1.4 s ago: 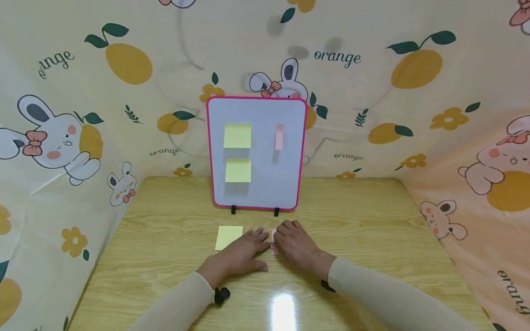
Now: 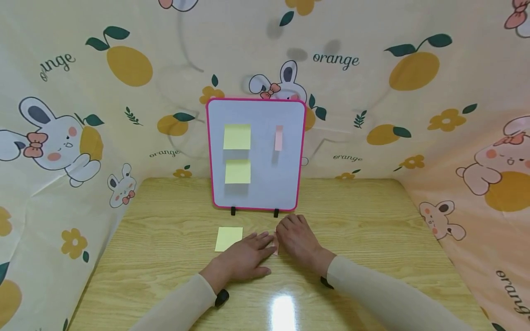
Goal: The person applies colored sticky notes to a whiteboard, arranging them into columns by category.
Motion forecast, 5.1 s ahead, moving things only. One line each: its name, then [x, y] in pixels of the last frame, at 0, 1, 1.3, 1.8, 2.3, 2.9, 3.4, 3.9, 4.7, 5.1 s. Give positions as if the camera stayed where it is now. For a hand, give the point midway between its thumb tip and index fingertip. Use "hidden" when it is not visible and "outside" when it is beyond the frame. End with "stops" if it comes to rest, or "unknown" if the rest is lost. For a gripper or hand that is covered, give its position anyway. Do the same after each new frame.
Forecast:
narrow pink sticky note: [276, 237] [277, 232] [277, 229] [277, 224] [280, 206] [279, 179] [275, 169] stops
right hand: [284, 233] [287, 226] [289, 222] [289, 216] [290, 209] [289, 181] [285, 171] stops

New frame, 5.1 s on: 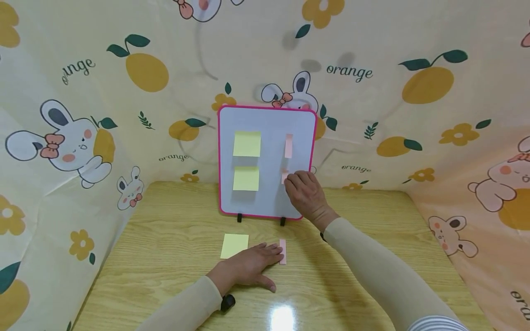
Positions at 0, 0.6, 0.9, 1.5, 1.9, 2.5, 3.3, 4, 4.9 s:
right hand: [293, 181] [291, 181] [290, 188] [289, 199] stops

